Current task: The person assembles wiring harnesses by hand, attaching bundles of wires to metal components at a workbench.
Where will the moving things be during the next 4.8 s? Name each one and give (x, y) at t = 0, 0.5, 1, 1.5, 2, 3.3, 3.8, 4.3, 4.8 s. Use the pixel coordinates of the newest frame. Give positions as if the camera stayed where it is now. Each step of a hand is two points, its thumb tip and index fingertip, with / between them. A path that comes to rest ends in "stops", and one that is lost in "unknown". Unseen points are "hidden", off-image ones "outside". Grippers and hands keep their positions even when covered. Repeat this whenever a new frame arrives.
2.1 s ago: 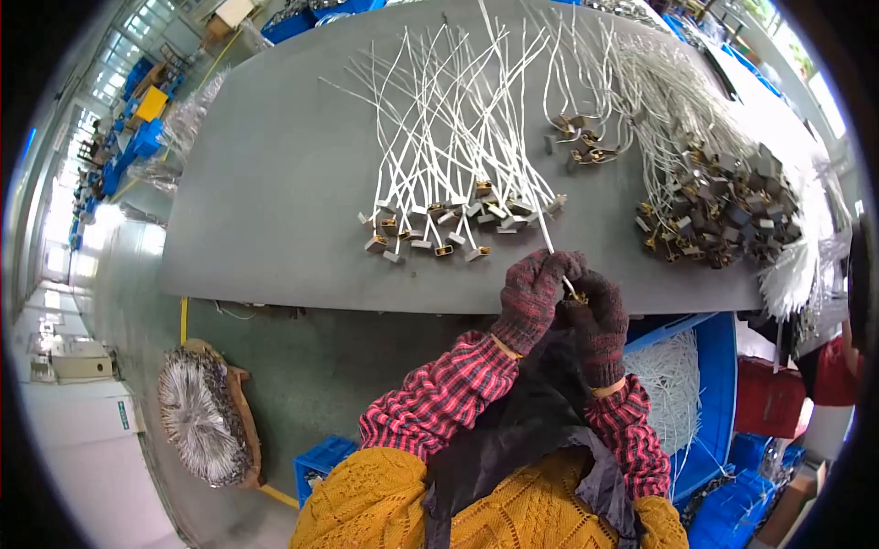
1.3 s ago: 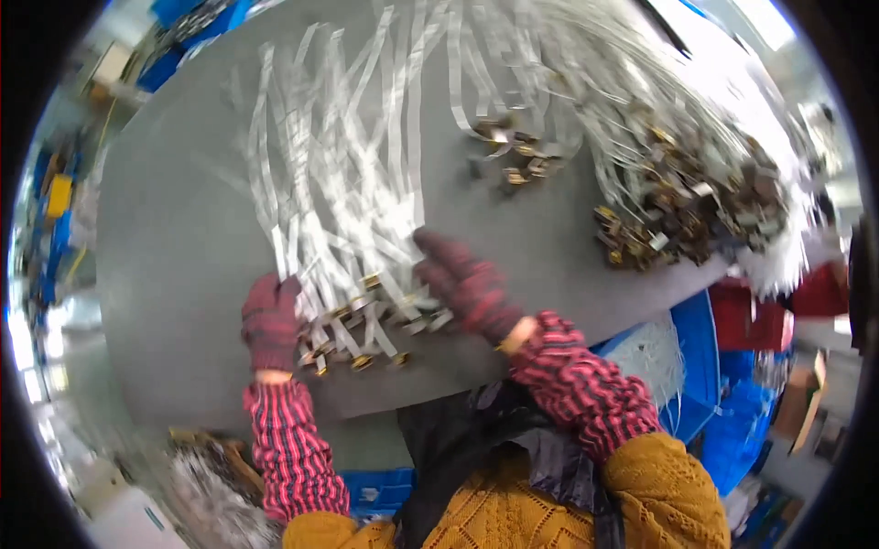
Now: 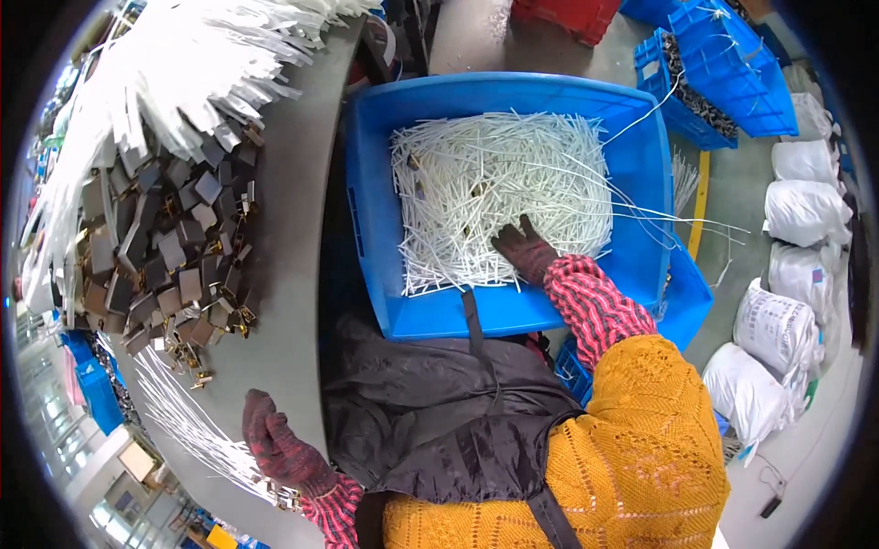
bundle of short white sleeves: hidden (508, 249) (464, 217) (464, 198) (456, 220) (419, 243) (371, 278) (211, 421) (233, 420)
left hand: (271, 416)/(262, 402) (361, 343)/(361, 332) (473, 253)/(454, 241) (500, 214)/(484, 212) (467, 277)/(459, 253) (428, 234)/(444, 220) (382, 271)/(393, 234) (233, 409)/(217, 398) (249, 414)/(230, 403)
right hand: (513, 257)/(490, 234) (524, 259)/(521, 242) (462, 255)/(463, 215) (461, 256)/(464, 222) (445, 245)/(489, 191) (463, 302)/(470, 302) (450, 334)/(463, 329) (325, 387)/(270, 323) (194, 453)/(162, 416)

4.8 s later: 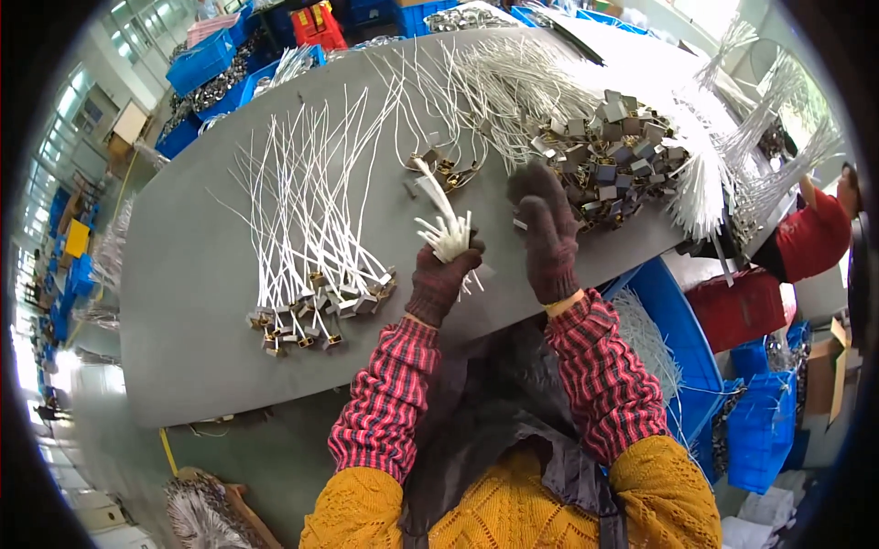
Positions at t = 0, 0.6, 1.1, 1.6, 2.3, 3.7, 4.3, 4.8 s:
bundle of short white sleeves: (449, 240) (469, 254) (371, 265) (381, 269) (442, 269) (429, 268) (446, 270) (418, 284)
single short white sleeve: hidden (433, 241) (429, 243) (406, 231) hidden hidden hidden hidden
left hand: (479, 258)/(473, 235) (489, 267)/(483, 243) (378, 249)/(373, 231) (393, 263)/(385, 253) (461, 277)/(435, 237) (440, 280)/(436, 266) (458, 262)/(460, 254) (439, 280)/(434, 268)
right hand: (520, 212)/(529, 173) (496, 184)/(494, 147) (456, 239)/(441, 223) (418, 253)/(428, 248) (440, 272)/(426, 223) (434, 288)/(442, 231) (501, 240)/(482, 222) (490, 250)/(473, 233)

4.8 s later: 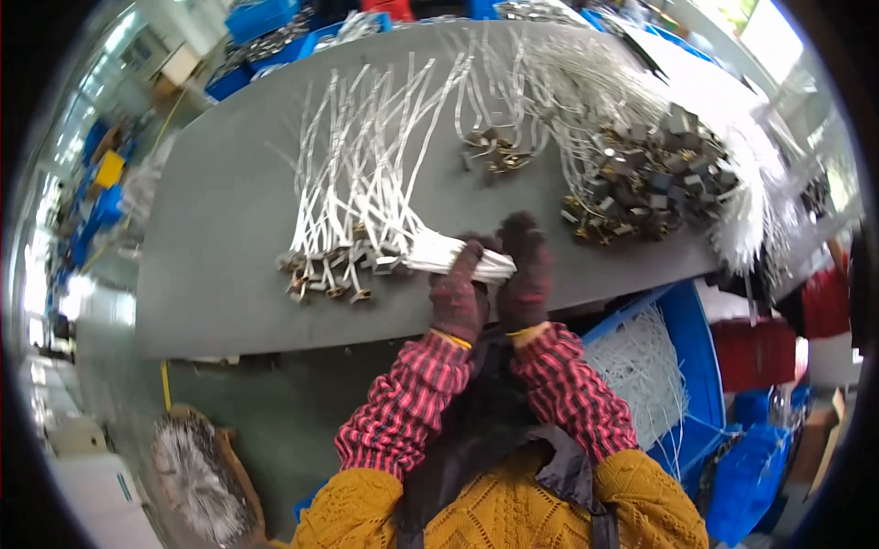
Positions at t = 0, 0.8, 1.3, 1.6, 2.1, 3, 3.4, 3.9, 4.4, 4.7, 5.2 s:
bundle of short white sleeves: (460, 257) (471, 257) (526, 272) (535, 279) (506, 258) (486, 249) (435, 232) (366, 228) (499, 251) (564, 283) (547, 274)
white wire with metal block: hidden (505, 215) (551, 337) (559, 389) (646, 455) (621, 390) (487, 250) (444, 236) stops
white wire with metal block: hidden hidden hidden hidden hidden hidden (518, 167) (510, 166) (541, 282) (586, 329) (645, 441)
left hand: (484, 256)/(480, 244) (465, 259)/(457, 245) (548, 293)/(553, 297) (558, 299)/(562, 303) (532, 265)/(533, 265) (507, 262)/(515, 262) (467, 246)/(466, 248) (398, 224)/(398, 224) (518, 271)/(519, 269) (576, 308)/(579, 307) (571, 285)/(573, 289)
right hand: (537, 237)/(523, 217) (493, 222)/(504, 213) (533, 347)/(535, 327) (548, 393)/(548, 375) (619, 453)/(624, 446) (606, 402)/(614, 381) (479, 270)/(489, 237) (502, 175)/(521, 166) (548, 284)/(540, 271) (590, 331)/(583, 321) (622, 444)/(629, 437)

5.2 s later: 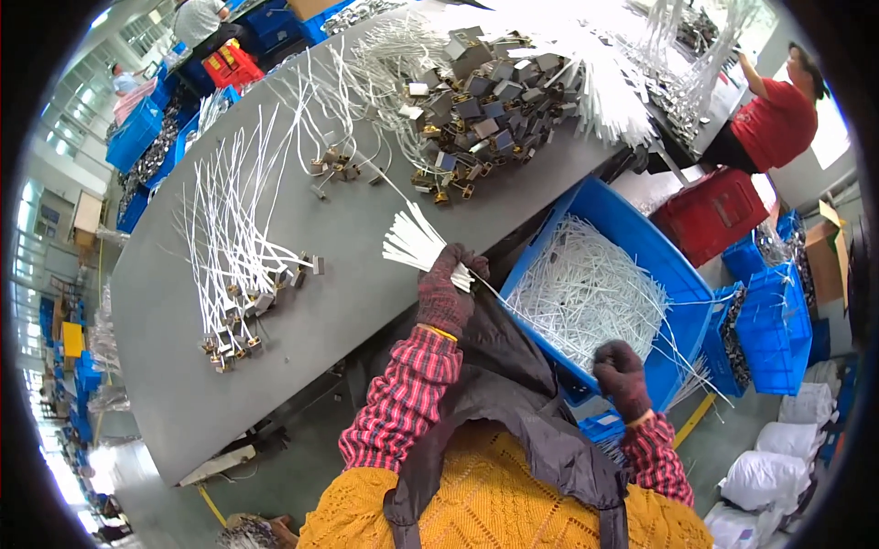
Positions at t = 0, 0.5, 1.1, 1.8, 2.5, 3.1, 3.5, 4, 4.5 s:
bundle of short white sleeves: (426, 248) (333, 242) (350, 254) (320, 263) (411, 227) (416, 227) (346, 231) (370, 248) (279, 291)
white wire with metal block: (604, 360) (650, 384) (422, 266) (324, 237) stops
white wire with metal block: (375, 178) (375, 178) (375, 178) (368, 180) (475, 245) (620, 378) (650, 395) (486, 291) (338, 262)
left hand: (453, 247)/(460, 249) (347, 226)/(358, 221) (375, 246)/(383, 243) (345, 257)/(354, 258) (463, 247)/(453, 229) (440, 224)/(448, 222) (362, 217)/(374, 214) (399, 246)/(409, 249) (298, 281)/(307, 285)
right hand: (597, 369)/(600, 359) (654, 383)/(654, 371) (432, 280)/(435, 240) (374, 192)/(371, 183) (480, 259)/(457, 235) (625, 373)/(624, 372) (654, 393)/(654, 384) (498, 298)/(493, 271) (392, 207)/(396, 179)

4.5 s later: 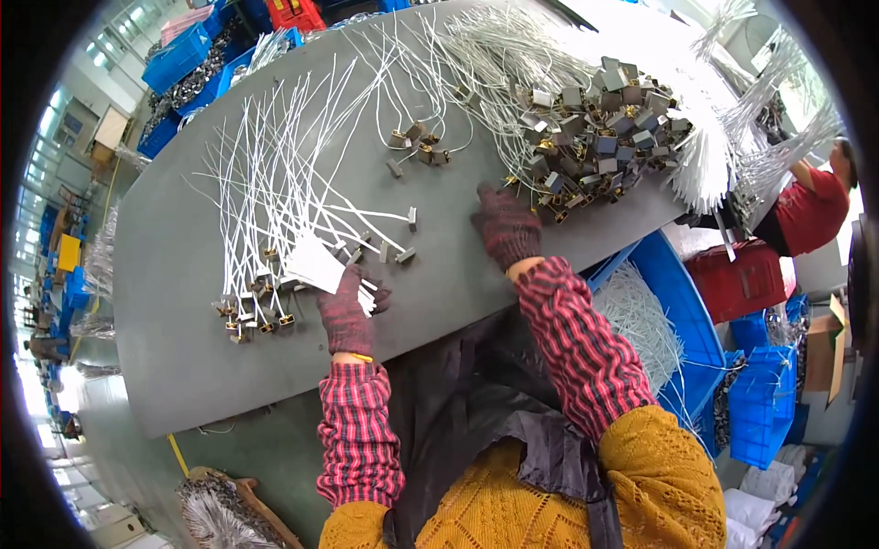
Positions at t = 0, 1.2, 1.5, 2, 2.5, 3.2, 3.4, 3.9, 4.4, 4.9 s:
bundle of short white sleeves: (327, 270) (488, 244) (580, 307) (478, 234) (477, 256) (434, 250) (442, 268) (411, 258) (296, 304) (385, 259)
white wire with metal block: (488, 203) (652, 448) (639, 474) (665, 466) (637, 413) (641, 396) (561, 335) (482, 294) (393, 261) hidden
white wire with metal block: hidden hidden hidden hidden hidden hidden (395, 169) (395, 169) (396, 164) (432, 292)
left hand: (353, 265)/(360, 271) (516, 251)/(522, 259) (596, 314)/(601, 319) (502, 229)/(517, 235) (506, 256)/(516, 257) (469, 250)/(478, 251) (482, 270)/(486, 268) (444, 262)/(445, 263) (313, 293)/(323, 284) (417, 268)/(419, 267)
right hand: (472, 209)/(484, 181) (650, 450)/(655, 440) (627, 477)/(629, 468) (647, 460)/(651, 451) (625, 410)/(626, 399) (629, 394)/(631, 381) (552, 341)/(555, 309) (482, 305)/(483, 271) (392, 173)/(397, 156) (447, 305)/(442, 285)

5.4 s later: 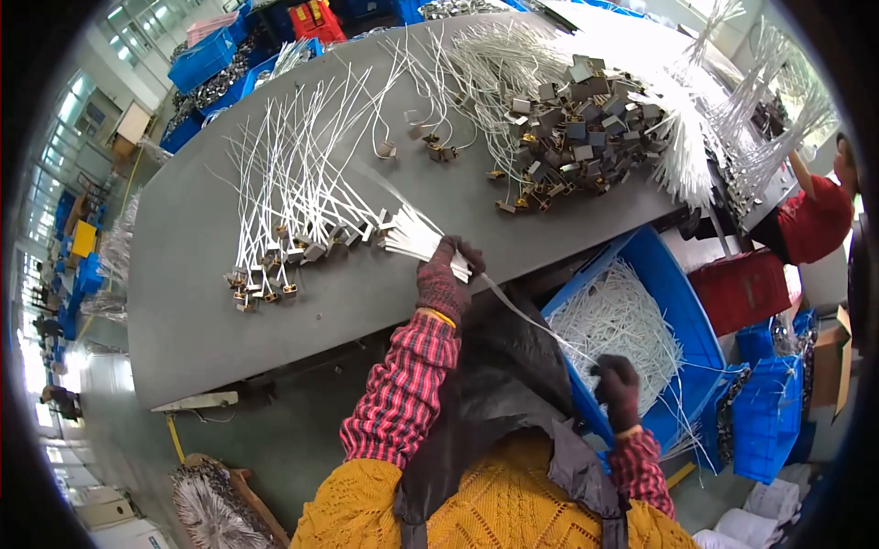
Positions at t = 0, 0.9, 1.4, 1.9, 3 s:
bundle of short white sleeves: (424, 242) (396, 225) (320, 225) (432, 234) (401, 212)
white wire with metal block: (600, 368) (599, 352) (377, 246) stops
white wire with metal block: (446, 154) (446, 154) (450, 154) (469, 247) (653, 429)
left hand: (448, 236)/(457, 240) (420, 219)/(428, 219) (347, 231)/(351, 238) (467, 266)/(458, 253) (423, 201)/(429, 203)
right hand: (605, 370)/(601, 364) (608, 366)/(608, 351) (431, 173)/(450, 145) (470, 254)/(469, 242) (641, 435)/(644, 425)

